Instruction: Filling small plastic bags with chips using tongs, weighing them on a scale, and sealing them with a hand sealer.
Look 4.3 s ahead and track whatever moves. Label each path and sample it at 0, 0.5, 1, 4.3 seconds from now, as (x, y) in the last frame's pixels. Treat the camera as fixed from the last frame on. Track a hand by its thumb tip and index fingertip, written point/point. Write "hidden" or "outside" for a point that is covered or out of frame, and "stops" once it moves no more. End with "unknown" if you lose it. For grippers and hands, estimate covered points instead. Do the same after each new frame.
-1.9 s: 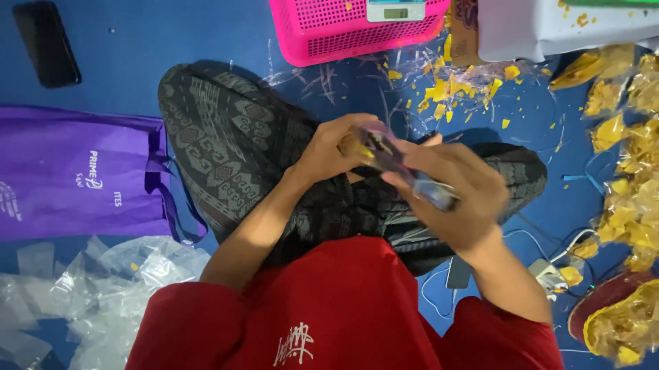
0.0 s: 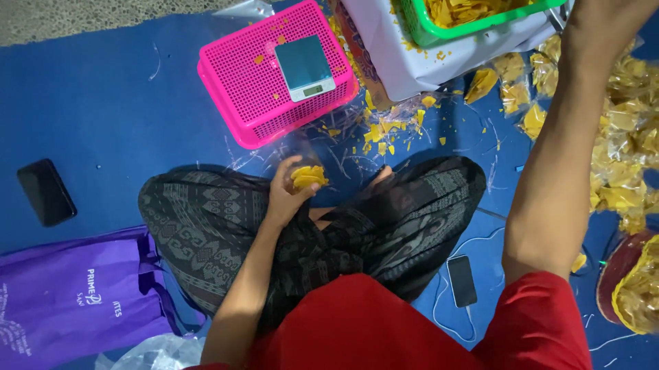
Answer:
metal tongs: hidden (479, 148) (368, 207) hidden
small clear plastic bag of chips: (307, 173) (313, 175) (324, 182) (305, 161)
left hand: (316, 187)/(298, 158) (322, 191)/(307, 166) (328, 198)/(314, 168) (313, 176)/(306, 148)

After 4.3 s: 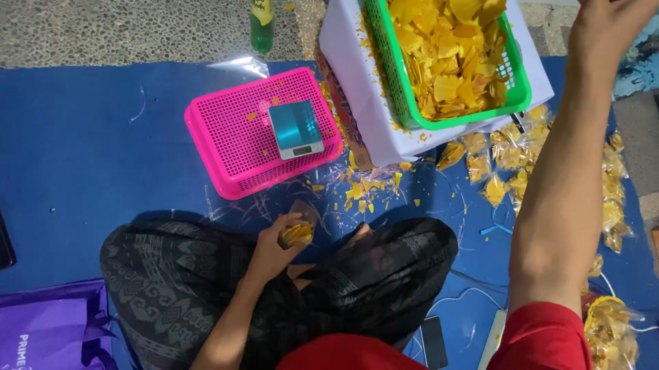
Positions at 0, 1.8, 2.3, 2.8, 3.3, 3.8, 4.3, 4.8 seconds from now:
metal tongs: hidden hidden hidden hidden (443, 181) (417, 214) (416, 264) (430, 270)
small clear plastic bag of chips: (299, 228) (314, 223) (316, 231) (319, 233) (322, 232) (329, 231) stops
bunch of yellow chips: hidden hidden hidden hidden (344, 206) (318, 233) (323, 243) hidden
left hand: (306, 244)/(301, 215) (329, 247)/(315, 204) (328, 250)/(312, 209) (331, 250)/(318, 209) (332, 252)/(320, 206) (335, 257)/(326, 212) (332, 256)/(322, 213) (326, 252)/(320, 219)

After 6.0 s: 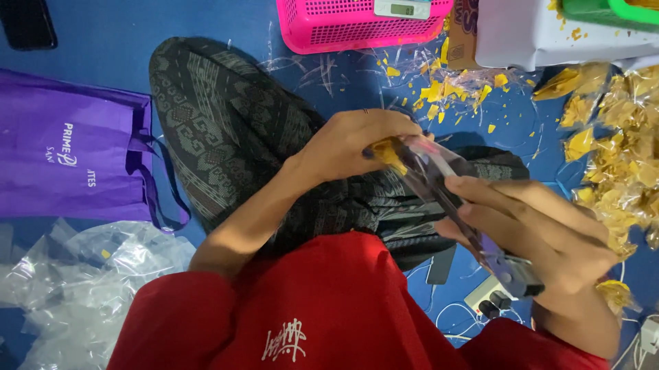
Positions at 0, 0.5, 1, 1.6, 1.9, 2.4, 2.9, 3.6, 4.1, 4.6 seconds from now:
metal tongs: (463, 214) (507, 235) (495, 228) (499, 224) (498, 225) (454, 208) (465, 189) (501, 191) (632, 91) outside
small clear plastic bag of chips: (396, 153) (398, 143) (396, 145) (397, 134) (397, 138) (398, 146) (386, 140) (372, 128) (357, 108) (360, 117)
left hand: (391, 165)/(415, 129) (388, 159)/(401, 117) (385, 157)/(399, 120) (387, 150)/(398, 101) (387, 152)/(399, 110) (383, 158)/(407, 121) (376, 153)/(391, 115) (366, 147)/(374, 114) (359, 128)/(358, 99) (361, 135)/(363, 106)
right hand: (443, 222)/(465, 212) (487, 274)/(524, 235) (480, 242)/(497, 220) (488, 264)/(511, 202) (488, 248)/(501, 218) (428, 221)/(452, 210) (439, 196)/(468, 179) (487, 220)/(536, 194) unknown

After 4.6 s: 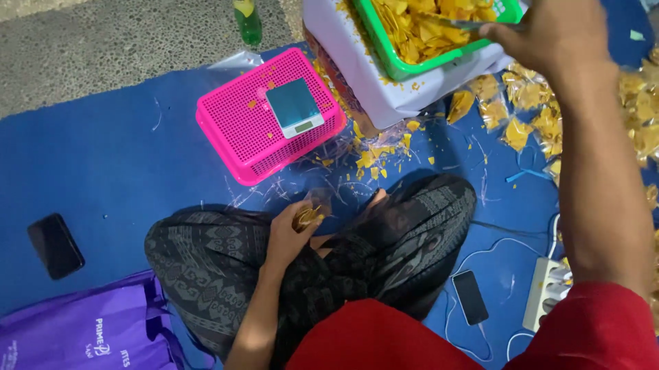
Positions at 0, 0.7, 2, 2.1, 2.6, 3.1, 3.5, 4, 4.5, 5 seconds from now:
metal tongs: (479, 25) outside (461, 127) (451, 154) (393, 190) (350, 205) (347, 217) (337, 225) (344, 215) (349, 213)
small clear plastic bag of chips: (311, 213) (311, 217) (308, 216) (308, 217) (314, 212) (317, 215) (319, 222) (320, 229) (314, 218) (317, 221)
thin yellow chip: hidden hidden (368, 143) (362, 176) (339, 207) (315, 219) hidden hidden hidden hidden
left hand: (319, 224)/(309, 204) (322, 224)/(313, 203) (319, 228)/(300, 206) (319, 228)/(299, 206) (319, 230)/(301, 207) (321, 230)/(303, 207) (320, 234)/(304, 211) (325, 238)/(309, 216) (319, 232)/(301, 208) (322, 232)/(306, 210)
right hand: (489, 33)/(515, 12) (447, 1)/outside (498, 153)/(498, 146) (491, 167)/(478, 154) (417, 194)/(402, 176) (363, 201)/(359, 183) (370, 217)/(358, 194) (357, 219)/(339, 203) (363, 214)/(349, 192) (367, 213)/(355, 193)

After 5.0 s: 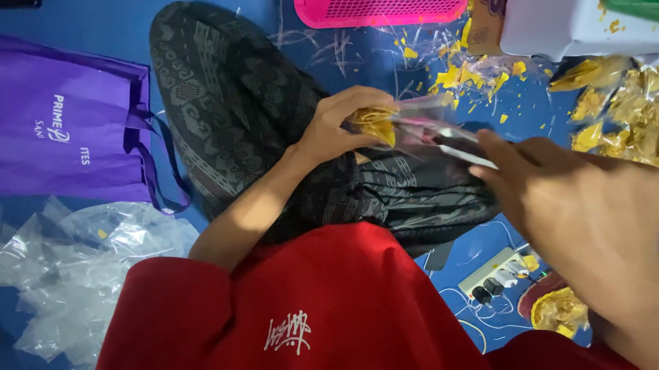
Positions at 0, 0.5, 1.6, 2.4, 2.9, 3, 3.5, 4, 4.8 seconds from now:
metal tongs: (465, 147) (457, 151) (447, 153) outside outside outside outside outside outside
small clear plastic bag of chips: (389, 124) (389, 123) (384, 126) (361, 93) (351, 97) (351, 99) (341, 85) (319, 84) (319, 85)
left hand: (383, 140)/(389, 104) (381, 139)/(389, 105) (385, 149)/(384, 107) (352, 100)/(357, 74) (338, 81)/(354, 68) (337, 86)/(350, 68) (311, 63)/(339, 50) (287, 49)/(330, 45) (288, 49)/(333, 46)
right hand: (494, 164)/(495, 129) (486, 165)/(490, 131) (478, 164)/(478, 134) outside outside outside outside outside outside

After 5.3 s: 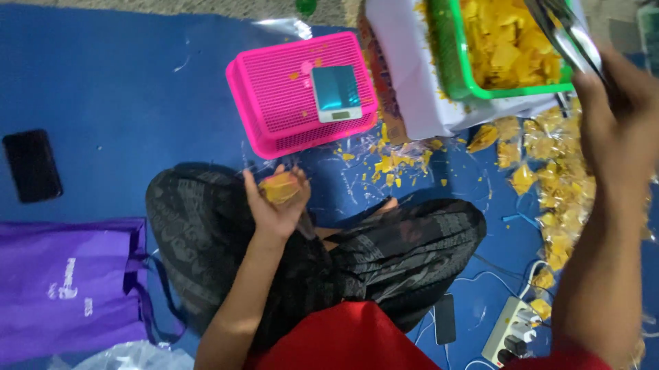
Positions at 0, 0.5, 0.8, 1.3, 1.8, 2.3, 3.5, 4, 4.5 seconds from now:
metal tongs: (569, 39) (488, 235) (470, 228) (450, 232) (408, 220) (414, 209) (402, 199) (404, 202) (513, 131)
small clear plastic bag of chips: (283, 191) (297, 158) (288, 159) (283, 168) (298, 167) (305, 165) (346, 187) (316, 168) (286, 181)
large yellow chip: hidden (386, 190) (379, 179) (354, 186) (334, 187) (343, 173) hidden hidden hidden
left hand: (244, 174)/(277, 171) (246, 142)/(283, 129) (229, 155)/(259, 137) (223, 179)/(252, 146) (234, 166)/(269, 142) (246, 157)/(282, 145) (317, 159)/(330, 155) (278, 151)/(303, 150) (254, 169)/(295, 169)
right hand: (579, 79)/(594, 47) (539, 258)/(541, 254) (502, 274)/(511, 234) (475, 265)/(478, 225) (431, 246)/(436, 214) (441, 234)/(446, 210) (430, 220)/(432, 199) (431, 224)/(435, 199) (508, 148)/(538, 118)

